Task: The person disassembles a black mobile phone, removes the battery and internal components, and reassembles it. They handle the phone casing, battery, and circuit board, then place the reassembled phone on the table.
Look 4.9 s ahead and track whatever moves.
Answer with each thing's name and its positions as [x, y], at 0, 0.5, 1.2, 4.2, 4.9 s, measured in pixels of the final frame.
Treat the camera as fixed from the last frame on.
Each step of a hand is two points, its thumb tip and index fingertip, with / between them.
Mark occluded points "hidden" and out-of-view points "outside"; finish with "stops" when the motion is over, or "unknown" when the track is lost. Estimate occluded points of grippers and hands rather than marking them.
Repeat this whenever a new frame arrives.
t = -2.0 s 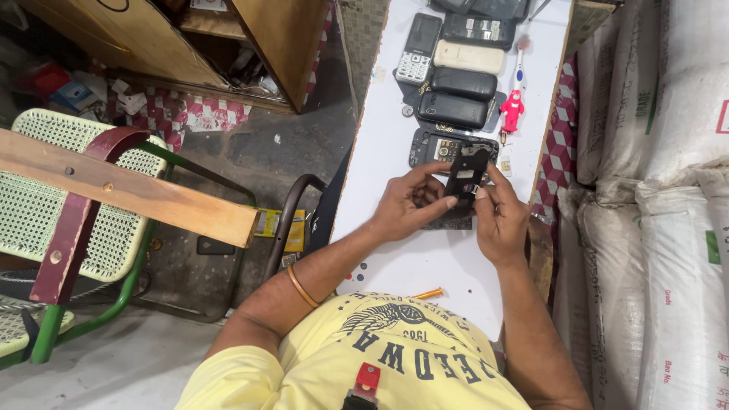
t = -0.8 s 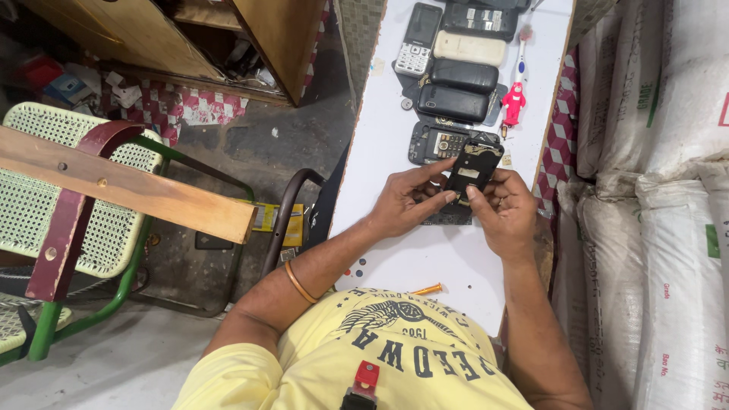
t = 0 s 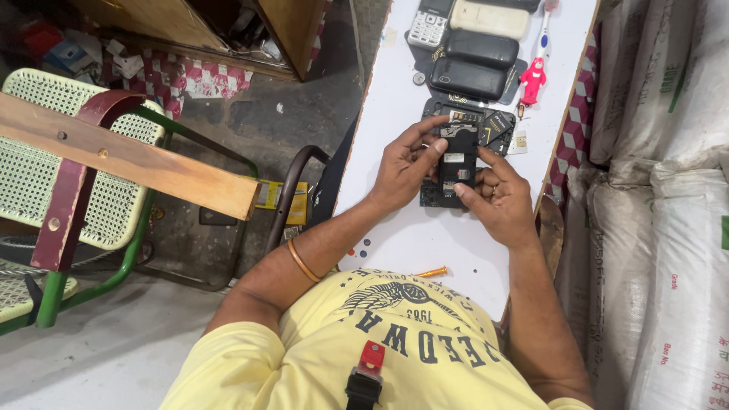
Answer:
black keypad phone without back cover: [458, 163] [459, 162] [454, 172] [547, 155] [527, 148]
left hand: [443, 145]/[449, 118] [439, 146]/[447, 121] [443, 148]/[439, 134] outside [227, 86]/[186, 25]
right hand: [461, 190]/[475, 148] [461, 188]/[475, 146] [457, 191]/[471, 150] [542, 169]/[563, 138] [520, 164]/[541, 134]

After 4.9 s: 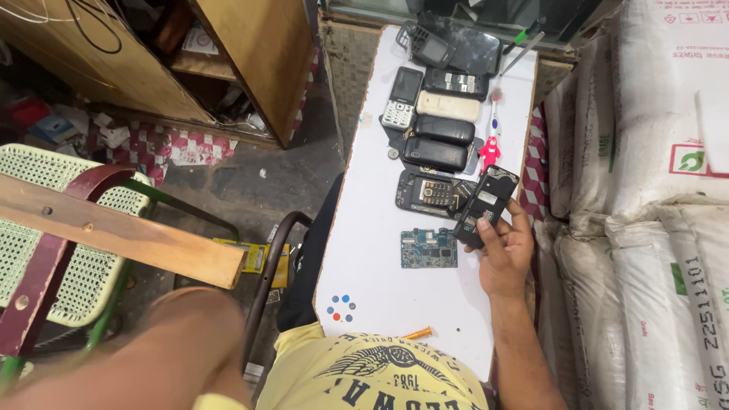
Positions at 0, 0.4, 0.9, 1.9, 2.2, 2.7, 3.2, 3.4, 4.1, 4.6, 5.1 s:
black keypad phone without back cover: [486, 207] [445, 217] [424, 215] [415, 217] [417, 215] [439, 211] [439, 208] [441, 207] [440, 214] [442, 218] [436, 209]
left hand: [223, 177]/[192, 131] [420, 220]/[414, 181] [408, 211]/[399, 180] [398, 206]/[397, 171] [401, 210]/[399, 175] [433, 234]/[423, 184] [427, 232]/[420, 188] [428, 236]/[426, 198] [427, 237]/[427, 215] [430, 239]/[427, 217] [425, 230]/[425, 205]
right hand: [482, 221]/[497, 194] [447, 240]/[459, 200] [440, 247]/[452, 203] [429, 249]/[438, 242] [427, 259]/[441, 214] [459, 234]/[452, 219] [451, 236]/[449, 211] [451, 235]/[450, 214] [447, 237]/[444, 223] [442, 240]/[444, 224] [438, 250]/[447, 209]

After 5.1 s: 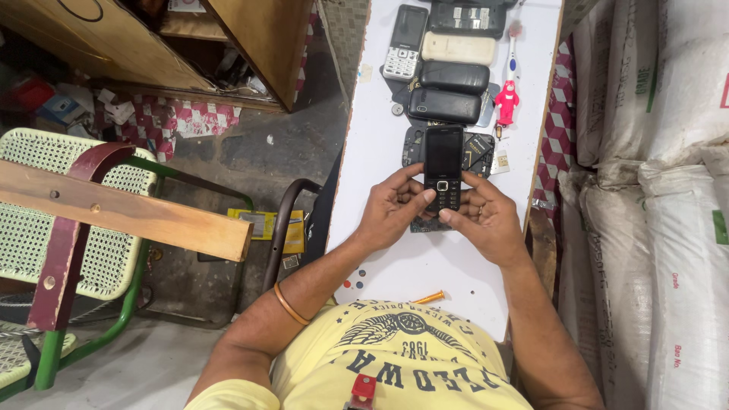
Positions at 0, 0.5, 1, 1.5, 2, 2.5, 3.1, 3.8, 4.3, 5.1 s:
black keypad phone without back cover: [443, 171] [450, 174] [451, 176] [450, 176] [445, 185] stops
left hand: [430, 195]/[431, 167] [435, 207]/[431, 163] [435, 210]/[432, 166] [436, 211]/[432, 166] [433, 203]/[433, 185] [430, 200]/[430, 183] [429, 197]/[431, 185] [431, 197]/[430, 187] [432, 200]/[430, 190] [429, 198]/[434, 185]
right hand: [445, 215]/[455, 171] [451, 209]/[460, 172] [450, 211]/[460, 175] [462, 201]/[460, 178] [458, 205]/[457, 190] [455, 205]/[455, 188] stops

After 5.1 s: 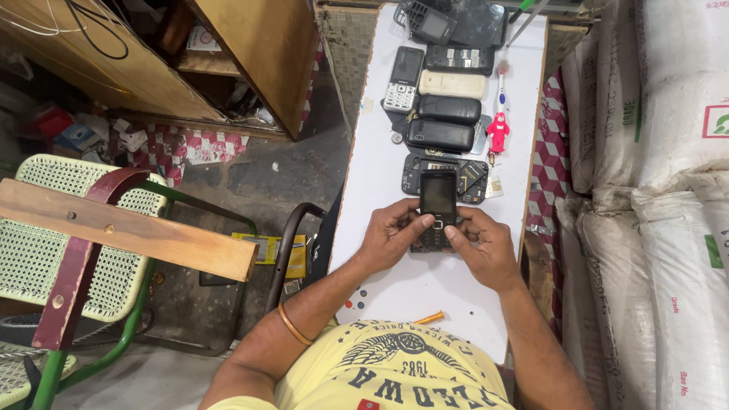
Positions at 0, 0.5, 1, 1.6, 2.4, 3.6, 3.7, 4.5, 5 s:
black keypad phone without back cover: [439, 210] [439, 206] [450, 197] [450, 197] [442, 211] [448, 202] stops
left hand: [428, 220]/[433, 208] [429, 220]/[430, 205] [433, 225]/[435, 195] [432, 226]/[434, 198] [432, 222]/[435, 214] [434, 226]/[435, 194] [434, 226]/[435, 194] [436, 228]/[435, 199] [435, 227]/[434, 200]
right hand: [450, 231]/[447, 214] [449, 229]/[447, 207] [459, 219]/[455, 201] [458, 226]/[458, 197] [450, 228]/[453, 213] [453, 226]/[457, 193] [453, 226]/[456, 195] [460, 221]/[457, 199] [459, 221]/[457, 198]

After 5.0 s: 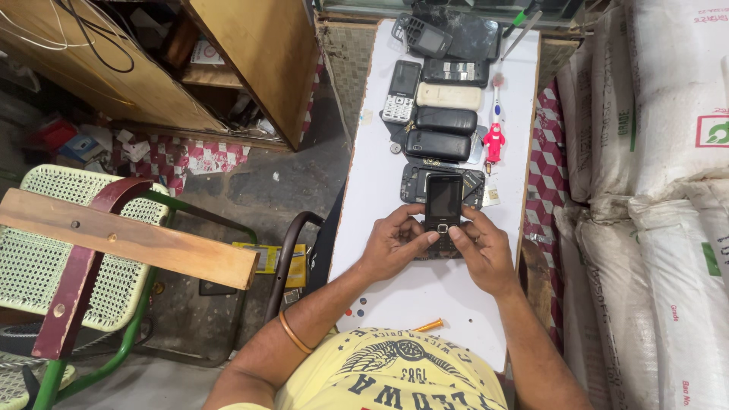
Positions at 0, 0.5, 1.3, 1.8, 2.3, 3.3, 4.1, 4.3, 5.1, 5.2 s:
left hand: [432, 237]/[430, 210] [430, 231]/[428, 215] [426, 228]/[427, 213] [433, 237]/[431, 205] [432, 236]/[430, 205] [431, 234]/[427, 195] [435, 240]/[429, 197] [435, 241]/[432, 197] [432, 232]/[431, 208] [431, 233]/[432, 209]

